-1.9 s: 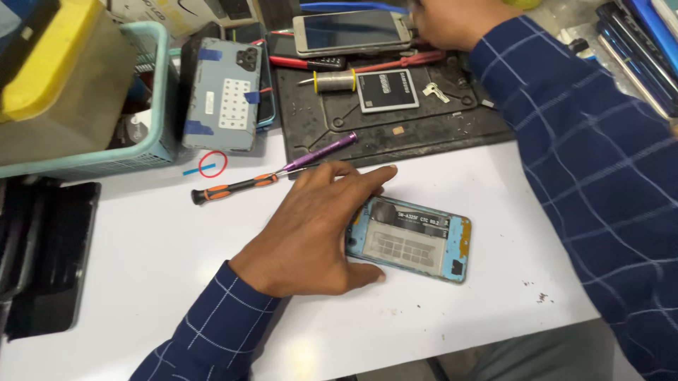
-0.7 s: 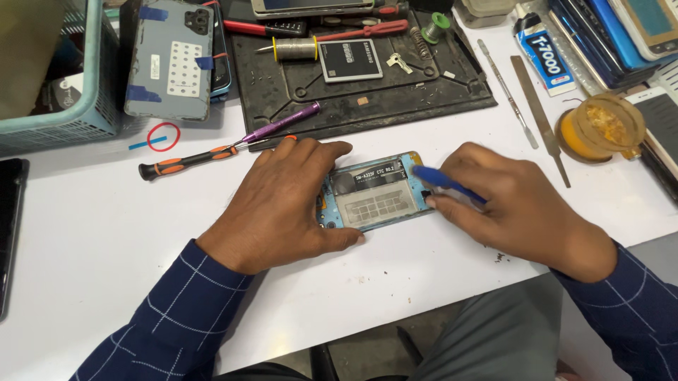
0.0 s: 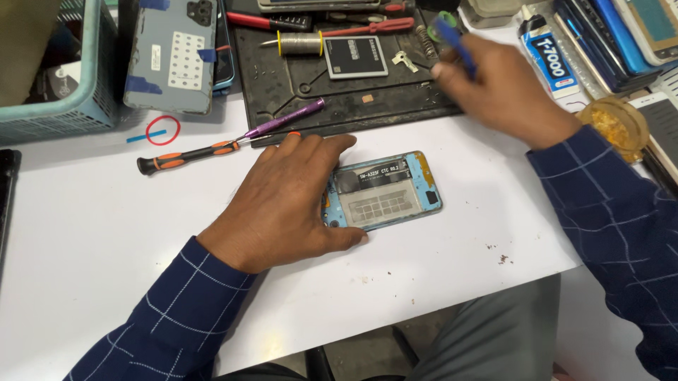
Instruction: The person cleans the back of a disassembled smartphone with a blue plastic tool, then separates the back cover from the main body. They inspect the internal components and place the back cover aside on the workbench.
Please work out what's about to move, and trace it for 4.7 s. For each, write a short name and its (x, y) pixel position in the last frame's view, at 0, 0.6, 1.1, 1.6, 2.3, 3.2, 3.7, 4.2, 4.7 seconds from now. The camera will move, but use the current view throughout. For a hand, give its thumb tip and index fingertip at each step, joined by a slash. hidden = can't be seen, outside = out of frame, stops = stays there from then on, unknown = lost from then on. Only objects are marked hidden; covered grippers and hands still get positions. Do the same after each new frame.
light blue smartphone without back cover: (369, 192) (364, 200) (363, 200) (363, 198) (364, 196) (361, 191) (384, 183) (381, 194) (380, 192)
blue toothbrush: (471, 66) (494, 183) (483, 173) (481, 194) (445, 154) (480, 214) (453, 240) (453, 247) (442, 249)
left hand: (360, 242)/(348, 140) (362, 250)/(353, 137) (357, 243)/(358, 138) (355, 236)/(356, 129) (359, 237)/(360, 125) (364, 230)/(357, 130) (366, 251)/(348, 178) (347, 271)/(357, 180) (345, 273)/(356, 181)
right hand: (441, 69)/(453, 65) (468, 189)/(458, 175) (458, 191)/(464, 184) (459, 197)/(460, 190) (416, 167)/(424, 159) (467, 224)/(470, 216) (436, 224)/(430, 211) (442, 239)/(434, 223) (430, 259)/(419, 247)

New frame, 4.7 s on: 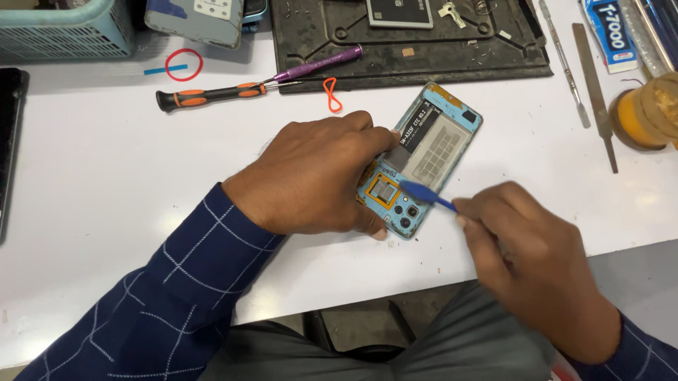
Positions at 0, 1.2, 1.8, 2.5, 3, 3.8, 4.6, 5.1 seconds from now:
blue toothbrush: (480, 224) (481, 218) (451, 222) (485, 266) (481, 278) (492, 238) (459, 224) (466, 195)
left hand: (375, 243)/(394, 148) (381, 169)/(372, 151) (378, 169)/(360, 168) (377, 173)/(359, 172) (376, 173)/(381, 145) (377, 193)/(384, 152) (377, 211)/(377, 133) (378, 210)/(361, 105)
right hand: (466, 234)/(455, 222) (486, 235)/(479, 209) (462, 246)/(441, 218) (488, 290)/(464, 252) (488, 310)/(460, 272) (504, 287)/(486, 256) (471, 248)/(449, 216) (475, 208)/(454, 177)

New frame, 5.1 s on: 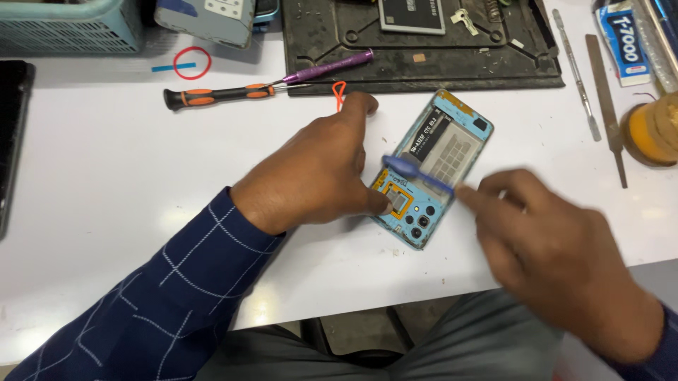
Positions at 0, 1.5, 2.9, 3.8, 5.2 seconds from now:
light blue smartphone without back cover: (430, 168) (419, 179) (389, 174) (393, 173) (417, 159)
blue toothbrush: (475, 201) (514, 190) (539, 207) (525, 208) (535, 201)
left hand: (385, 213)/(370, 106) (418, 223)/(389, 162) (385, 222)/(388, 137) (386, 221)/(392, 137) (381, 230)/(347, 149)
right hand: (483, 214)/(463, 183) (530, 202)/(516, 174) (526, 211)/(524, 201) (514, 205)/(517, 199) (531, 221)/(518, 186)

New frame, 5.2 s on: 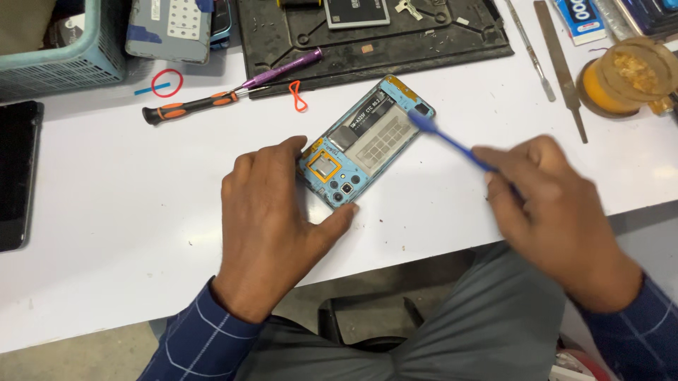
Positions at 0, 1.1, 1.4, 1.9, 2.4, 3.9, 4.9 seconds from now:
blue toothbrush: (489, 169) (441, 125) (394, 217) (411, 208) (415, 213) (419, 227) (450, 215)
left hand: (345, 211)/(301, 140) (350, 211)/(294, 139) (351, 209)/(293, 136) (353, 213)/(291, 137) (356, 216)/(293, 140) (357, 221)/(316, 170) (356, 219)/(316, 167)
right hand: (488, 189)/(473, 157) (437, 135)/(417, 111) (417, 246)/(391, 209) (434, 232)/(393, 194) (442, 241)/(401, 206) (440, 253)/(415, 214) (465, 230)/(443, 191)

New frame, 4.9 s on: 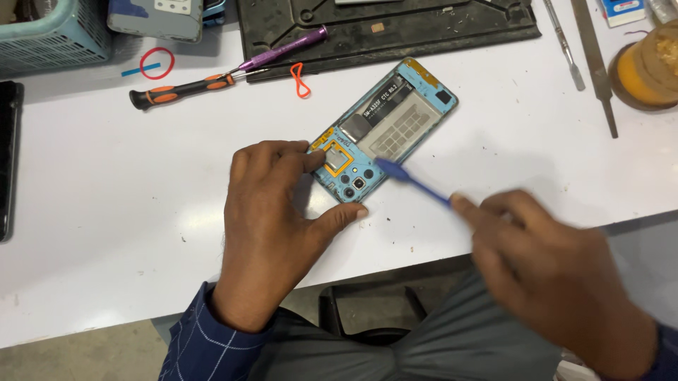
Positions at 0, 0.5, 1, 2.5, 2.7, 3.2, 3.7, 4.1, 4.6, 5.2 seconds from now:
light blue smartphone without back cover: (382, 130) (380, 130) (379, 131) (370, 70) outside (358, 47) (337, 77) (374, 102) (371, 79) (363, 87)
blue toothbrush: (466, 214) (512, 160) (506, 139) hidden hidden (530, 91) stops
left hand: (362, 214)/(319, 158) (355, 211)/(317, 160) (351, 208)/(316, 157) (303, 123)/(259, 28) (263, 19)/outside (278, 35)/(284, 10) (301, 43)/outside (341, 74)/outside (300, 60)/outside (295, 64)/outside
right hand: (478, 228)/(457, 186) (523, 194)/(508, 157) (521, 161)/(501, 127) (413, 71)/(420, 50) (405, 41)/(428, 18) (392, 79)/(417, 56) (411, 138)/(386, 78) (394, 70)/(365, 99) (414, 59)/(397, 85) (401, 69)/(388, 89)

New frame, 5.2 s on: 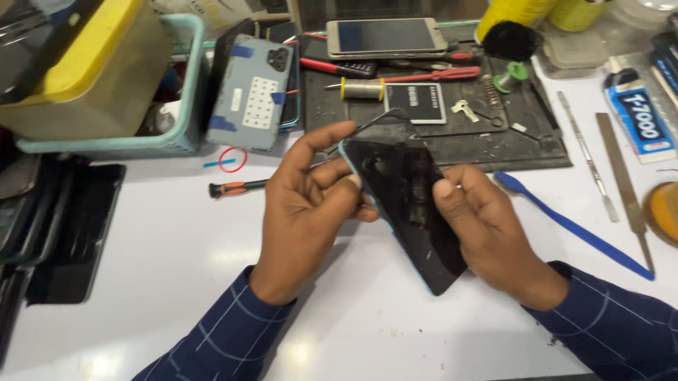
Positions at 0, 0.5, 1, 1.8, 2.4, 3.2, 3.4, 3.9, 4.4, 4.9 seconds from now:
light blue smartphone without back cover: (408, 201) (401, 210) (408, 214) (430, 222) (427, 213) (423, 213) (422, 212) stops
left hand: (352, 183)/(351, 126) (342, 180)/(345, 135) (338, 170)/(347, 137) (343, 164)/(362, 146) (355, 161)/(368, 136) (354, 165)/(368, 137) (354, 163)/(367, 136) (362, 166)/(370, 132) (365, 172)/(367, 134) (374, 174)/(369, 122)
right hand: (444, 187)/(430, 198) (432, 198)/(414, 207) (437, 186)/(414, 208) (443, 186)/(421, 212) (454, 184)/(426, 203) (454, 185)/(427, 200) (455, 185)/(429, 198) (456, 186)/(429, 197) (453, 186)/(434, 206) (454, 180)/(426, 196)

